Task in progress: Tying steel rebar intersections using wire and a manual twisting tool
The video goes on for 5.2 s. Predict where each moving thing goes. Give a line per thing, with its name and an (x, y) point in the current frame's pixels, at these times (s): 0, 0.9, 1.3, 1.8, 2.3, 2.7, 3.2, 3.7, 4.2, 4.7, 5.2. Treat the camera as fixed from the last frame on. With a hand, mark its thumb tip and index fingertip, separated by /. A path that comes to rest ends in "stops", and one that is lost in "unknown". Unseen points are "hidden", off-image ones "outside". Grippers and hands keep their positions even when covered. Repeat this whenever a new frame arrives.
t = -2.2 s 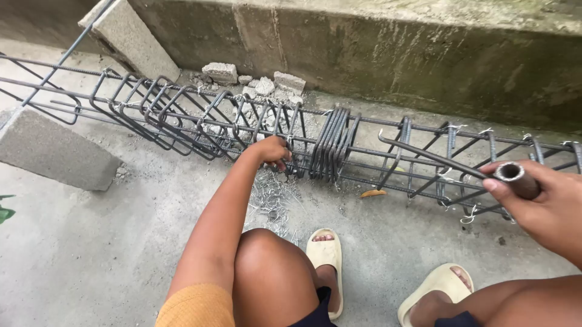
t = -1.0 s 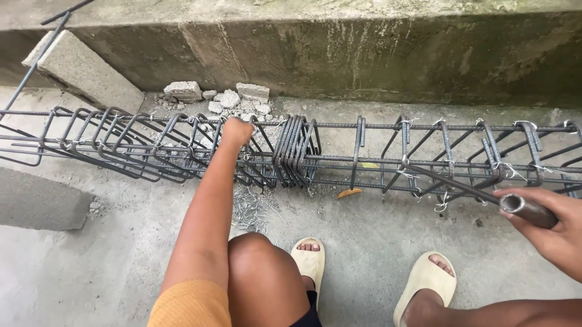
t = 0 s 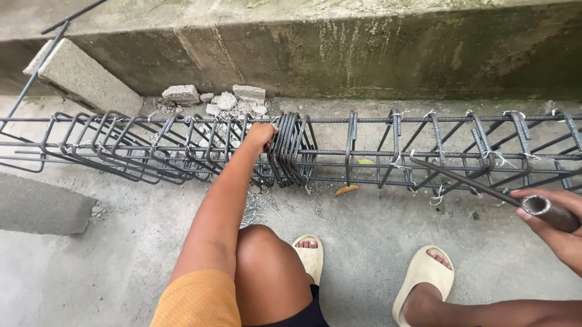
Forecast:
T-handled steel wire twisting hook: (486, 190) (488, 199) (484, 202) (475, 200) (465, 205) (439, 136) (369, 155) (401, 162) (354, 128) (344, 132) (371, 147)
rectangular rebar stirrup: (310, 141) (317, 152) (329, 143) (325, 142) (321, 141) (333, 142) (333, 145) (338, 144) (333, 143) (326, 143) (326, 141)
left hand: (274, 130)/(277, 134) (316, 138)/(312, 140) (329, 133)/(311, 143) (328, 124)/(317, 139) (324, 124)/(313, 128) (331, 152)/(314, 159) (332, 168)/(315, 174) (338, 169)/(326, 181) (337, 165)/(324, 176) (335, 163)/(322, 179) (331, 164)/(318, 182)
right hand: (520, 215)/(518, 195) (517, 224)/(511, 201) (519, 230)/(514, 208) (515, 231)/(505, 206) (502, 233)/(492, 208) (452, 176)/(439, 164) (372, 185)/(377, 182) (423, 174)/(427, 172) (381, 142)/(388, 140) (368, 143)/(375, 142) (404, 157)/(411, 155)

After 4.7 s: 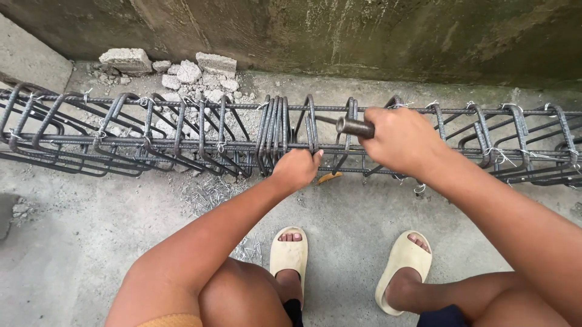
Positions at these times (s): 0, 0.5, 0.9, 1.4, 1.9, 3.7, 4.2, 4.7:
T-handled steel wire twisting hook: (336, 123) (368, 141) (394, 122) (371, 119) (362, 127) hidden hidden hidden
left hand: (321, 154)/(304, 171) (317, 155)/(301, 175) (315, 156)/(300, 176) (316, 154)/(302, 177) (319, 156)/(303, 171) (215, 201)/(215, 203) (173, 253)/(179, 249) (209, 277)/(216, 274)
right hand: (367, 137)/(373, 134) (408, 155)/(415, 152) (436, 141)/(442, 136) (397, 142)/(408, 137) (394, 152)/(403, 142) unknown

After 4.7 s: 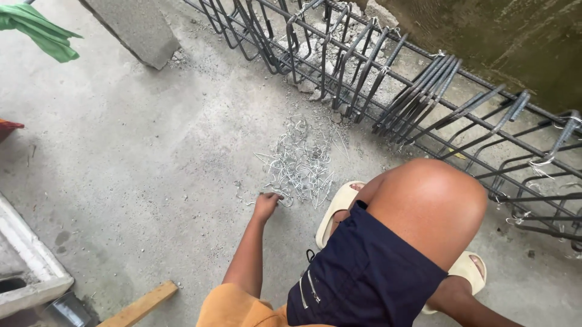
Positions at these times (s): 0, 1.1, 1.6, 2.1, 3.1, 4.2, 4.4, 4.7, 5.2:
T-handled steel wire twisting hook: hidden (555, 253) (527, 244) (505, 238) (543, 257) outside (573, 258) outside (565, 247)
folded silver tie wire: hidden hidden hidden (277, 140) outside outside outside outside outside
left hand: (278, 195)/(282, 197) (311, 145)/(310, 152) (275, 148)/(273, 150) (276, 128)/(281, 135) outside outside outside outside outside
right hand: (427, 286)/(429, 276) outside/(570, 232) unknown

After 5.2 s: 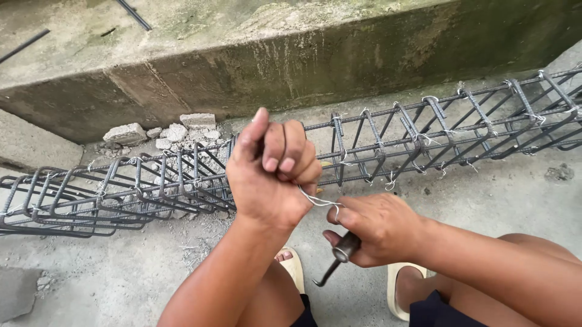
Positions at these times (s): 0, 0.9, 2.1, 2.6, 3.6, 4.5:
T-handled steel wire twisting hook: (336, 262) (371, 282) (381, 285) (381, 308) (363, 245) (344, 219)
rectangular rebar stirrup: (271, 161) (271, 161) (271, 161) (271, 161) (271, 150) (261, 147)
folded silver tie wire: (318, 201) (339, 241) (342, 249) (345, 261) (334, 202) (323, 179)
left hand: (260, 115)/(260, 166) (353, 183)/(336, 231) (335, 194)/(337, 245) (354, 239)/(322, 276) (274, 155)/(262, 167) (274, 147)/(256, 167)
right hand: (329, 231)/(336, 219) (369, 269)/(347, 256) (374, 275)/(379, 264) (382, 302)/(380, 290) (363, 232)/(373, 227) (350, 206)/(355, 200)

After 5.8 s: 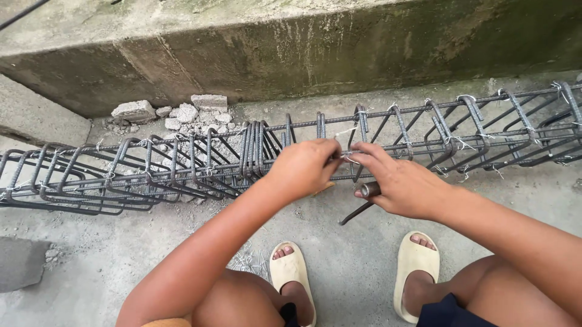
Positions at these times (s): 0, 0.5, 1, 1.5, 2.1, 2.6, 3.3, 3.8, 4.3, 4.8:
T-handled steel wire twisting hook: (366, 205) (370, 198) (369, 212) (371, 202) (345, 196) (345, 205) (335, 204) (338, 212) (345, 209) (374, 204)
folded silver tie wire: (346, 154) (301, 155) (328, 205) (349, 161) (338, 152) (330, 155) (326, 156) (324, 158) (336, 160) (312, 147)
left hand: (334, 163)/(333, 156) (294, 153)/(291, 158) (338, 173)/(326, 193) (333, 175)/(336, 152) (327, 134)/(330, 146) (313, 138)/(319, 143) (318, 138)/(325, 130) (327, 142)/(331, 135) (330, 158)/(336, 154) (302, 147)/(306, 144)
right hand: (358, 194)/(355, 160) (368, 183)/(363, 146) (356, 195)/(348, 172) (377, 186)/(376, 180) (353, 174)/(358, 173) (355, 174)/(364, 183) (353, 165)/(364, 181) (354, 161)/(364, 179) (348, 169)/(356, 184) (373, 187)/(384, 190)

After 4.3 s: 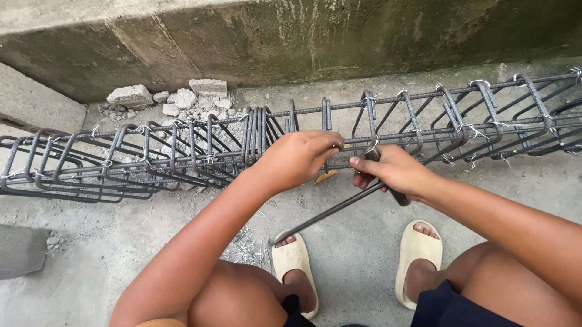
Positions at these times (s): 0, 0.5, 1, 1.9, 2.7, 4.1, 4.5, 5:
T-handled steel wire twisting hook: (347, 202) (377, 196) (392, 182) (407, 156) (405, 149) (391, 130) (393, 136) (396, 122)
folded silver tie wire: (338, 151) (312, 136) (320, 134) (316, 134) hidden (319, 139) stops
left hand: (332, 149)/(339, 145) (302, 136)/(306, 133) (316, 136)/(319, 135) (313, 134)/(313, 134) (300, 138)/(295, 138) (312, 145)/(313, 143) (310, 145)/(306, 139) (313, 135)/(310, 134)
right hand: (351, 160)/(358, 175) (377, 179)/(387, 181) (400, 177)/(411, 179) (417, 158)/(444, 175) (427, 122)/(442, 143) (402, 95)/(412, 105) (436, 109)/(435, 100) (430, 96)/(429, 86)

